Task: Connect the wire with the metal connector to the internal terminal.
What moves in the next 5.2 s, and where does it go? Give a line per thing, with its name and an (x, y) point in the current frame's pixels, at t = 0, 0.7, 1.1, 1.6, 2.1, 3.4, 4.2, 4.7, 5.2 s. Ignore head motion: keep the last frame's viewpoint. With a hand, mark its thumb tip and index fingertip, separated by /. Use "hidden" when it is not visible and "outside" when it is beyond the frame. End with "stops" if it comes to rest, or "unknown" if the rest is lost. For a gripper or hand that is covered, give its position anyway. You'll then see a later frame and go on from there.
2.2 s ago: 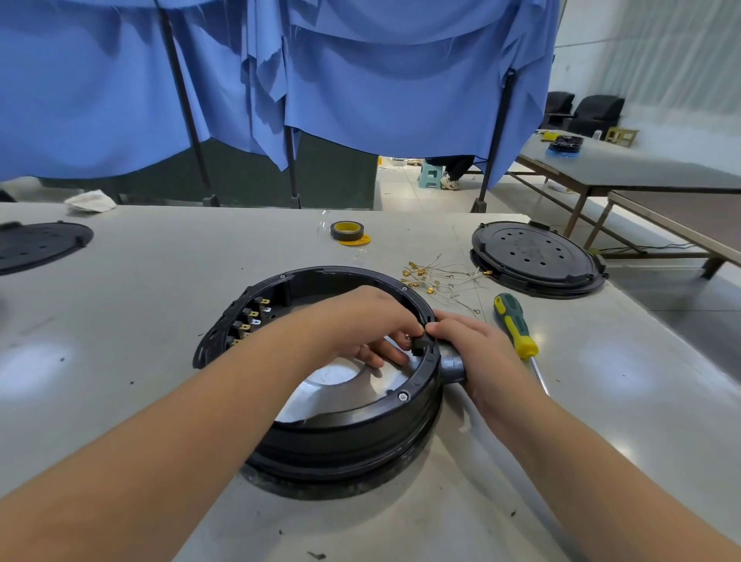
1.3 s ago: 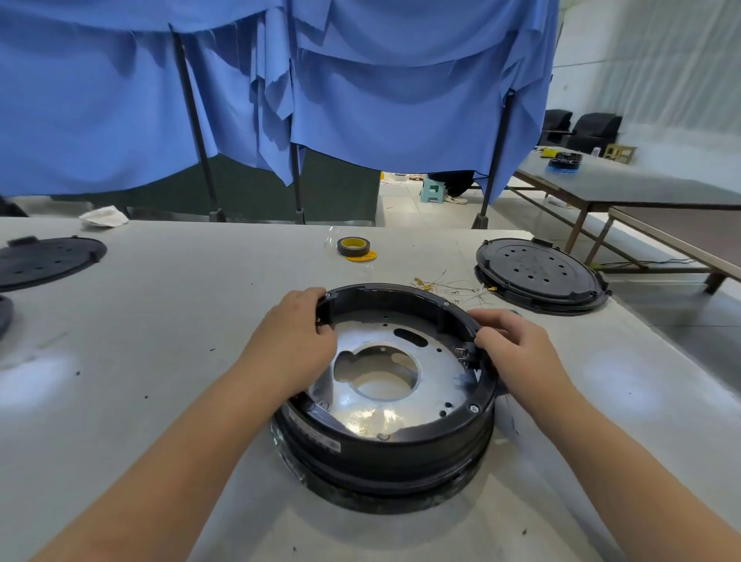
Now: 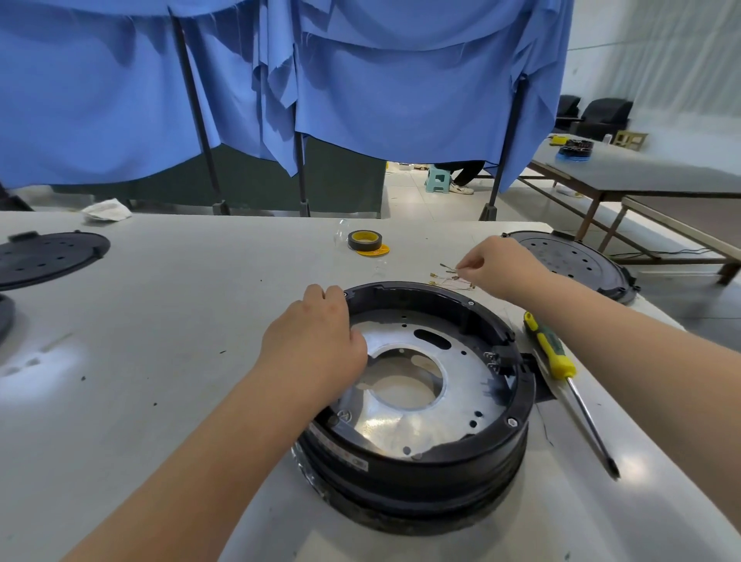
white wire harness with four brass connectors: (456, 276) (487, 250) (490, 235) (473, 239) (447, 250) (424, 244) (405, 293) (397, 296) (346, 332)
left hand: (355, 314)/(343, 298) (357, 315)/(345, 295) (359, 315)/(346, 293) (379, 304)/(363, 270) (415, 293)/(421, 292) (467, 370)/(478, 380) (386, 318)/(379, 324) (367, 297)/(354, 325) (364, 317)/(364, 338)
right hand: (463, 266)/(457, 271) (481, 228)/(474, 233) (480, 195)/(470, 200) (480, 186)/(471, 183) (454, 207)/(443, 207) (434, 217)/(439, 225) (399, 268)/(393, 277) (396, 271)/(396, 278) (350, 352)/(355, 351)

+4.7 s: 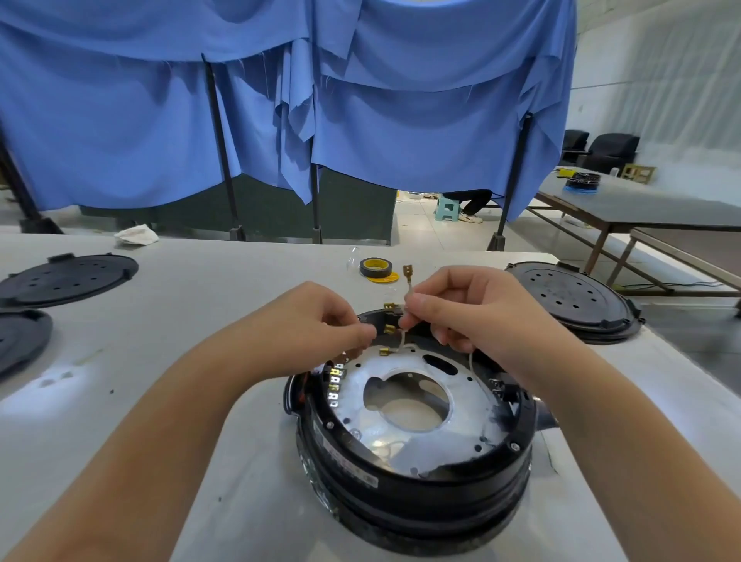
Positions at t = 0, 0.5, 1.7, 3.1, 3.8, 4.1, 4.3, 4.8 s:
round black housing with metal plate: (412, 425) (412, 425) (412, 425) (412, 427) (428, 429) stops
white wire harness with four brass connectors: (406, 322) (360, 354) (384, 360) (360, 390) (375, 408) stops
left hand: (378, 322)/(366, 348) (376, 341)/(375, 361) (382, 386)/(385, 354) (341, 328)/(336, 339) (350, 324)/(369, 325) (347, 332)/(370, 325) (345, 331)/(371, 321) (350, 327)/(358, 292)
right hand: (406, 299)/(406, 305) (362, 373)/(367, 372) (375, 438)/(408, 435) (364, 357)/(364, 361) (374, 369)/(377, 373) stops

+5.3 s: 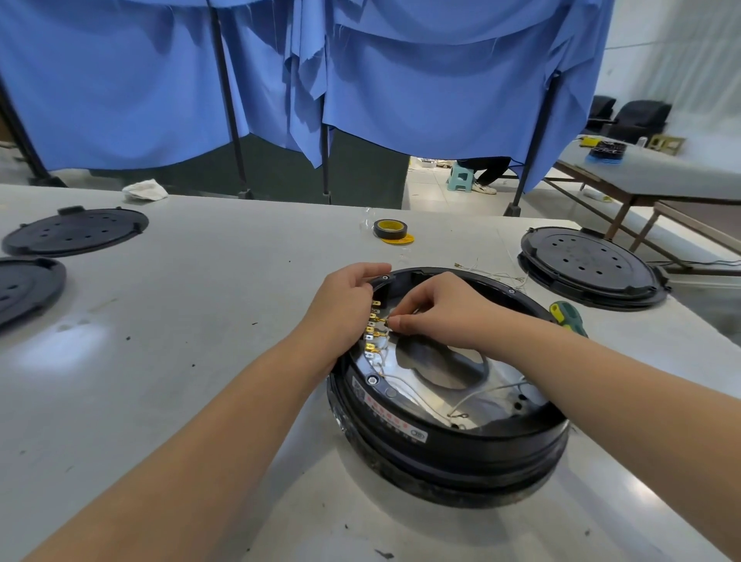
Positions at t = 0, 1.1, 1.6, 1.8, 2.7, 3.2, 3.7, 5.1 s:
white wire harness with four brass connectors: (389, 359) (396, 364) (393, 365) (394, 365) (391, 367) (395, 374) stops
right hand: (382, 320)/(384, 326) (383, 333)/(376, 336) (386, 329)/(376, 329) (385, 334)/(378, 334) (380, 334)/(383, 332) (382, 352)/(378, 353) (383, 347)/(377, 348) (382, 345)/(373, 349)

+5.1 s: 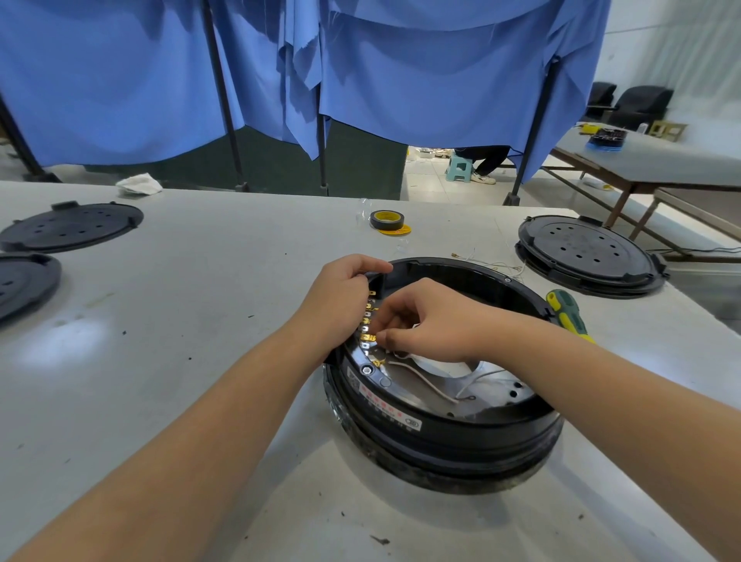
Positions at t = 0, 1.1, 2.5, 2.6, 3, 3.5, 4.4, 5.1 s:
white wire harness with four brass connectors: (391, 362) (390, 360) (379, 353) (379, 353) (374, 350) (371, 348) stops
right hand: (378, 336)/(369, 339) (375, 336)/(372, 339) (375, 363)/(373, 363) (374, 364)/(371, 365) (367, 360)/(383, 361) (367, 357)/(381, 358) stops

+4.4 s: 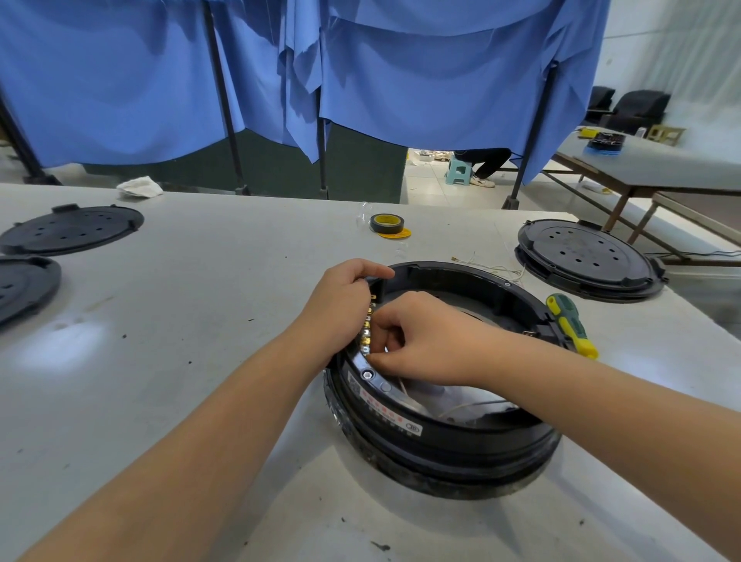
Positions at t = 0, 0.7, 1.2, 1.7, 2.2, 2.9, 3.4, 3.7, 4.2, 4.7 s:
thin wire with brass connector: hidden hidden hidden hidden hidden (474, 264) (496, 245) (487, 237) (423, 254) (401, 288)
left hand: (359, 281)/(393, 268) (358, 282)/(394, 268) (363, 282)/(396, 272) (369, 282)/(398, 272) (369, 281)/(398, 271) (369, 280)/(397, 269) (369, 282)/(398, 270) (369, 282)/(398, 270) (378, 285)/(400, 271) (396, 291)/(406, 289)
right hand: (367, 355)/(379, 360) (370, 357)/(382, 360) (380, 329)/(393, 326) (487, 268)/(480, 267) (485, 270)/(464, 270) (473, 269)/(478, 270) (487, 238)/(488, 242) (475, 230)/(471, 232) (418, 253)/(410, 251) (402, 287)/(398, 281)

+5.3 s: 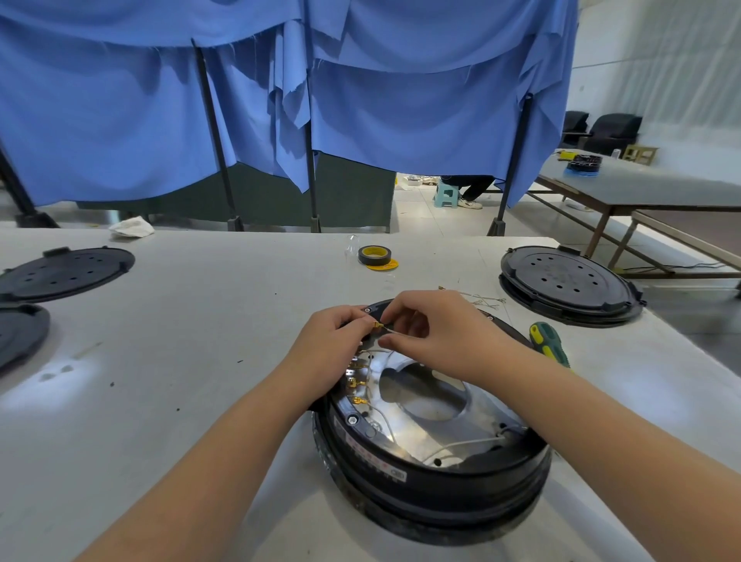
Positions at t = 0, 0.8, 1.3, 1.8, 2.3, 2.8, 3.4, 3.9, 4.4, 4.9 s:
thin wire with brass connector: (383, 327) (378, 332) (372, 331) (374, 332) (401, 280) (465, 221) hidden hidden hidden hidden
thin wire with brass connector: (475, 297) (475, 297) (475, 297) (475, 297) (475, 297) (475, 297) (475, 297) (475, 297) (475, 297) (479, 264)
left hand: (371, 317)/(385, 330) (354, 303)/(381, 324) (346, 297)/(379, 312) (349, 302)/(380, 311) (361, 299)/(383, 316) (366, 312)/(382, 318) (364, 324)/(379, 320) stops
right hand: (379, 340)/(379, 323) (376, 334)/(379, 333) (370, 334)/(367, 333) (372, 332)/(374, 338) (392, 277)/(391, 288) (455, 215)/(453, 229) (472, 311)/(466, 314) (457, 309)/(443, 308) (469, 311)/(454, 313) (494, 278)/(465, 274)

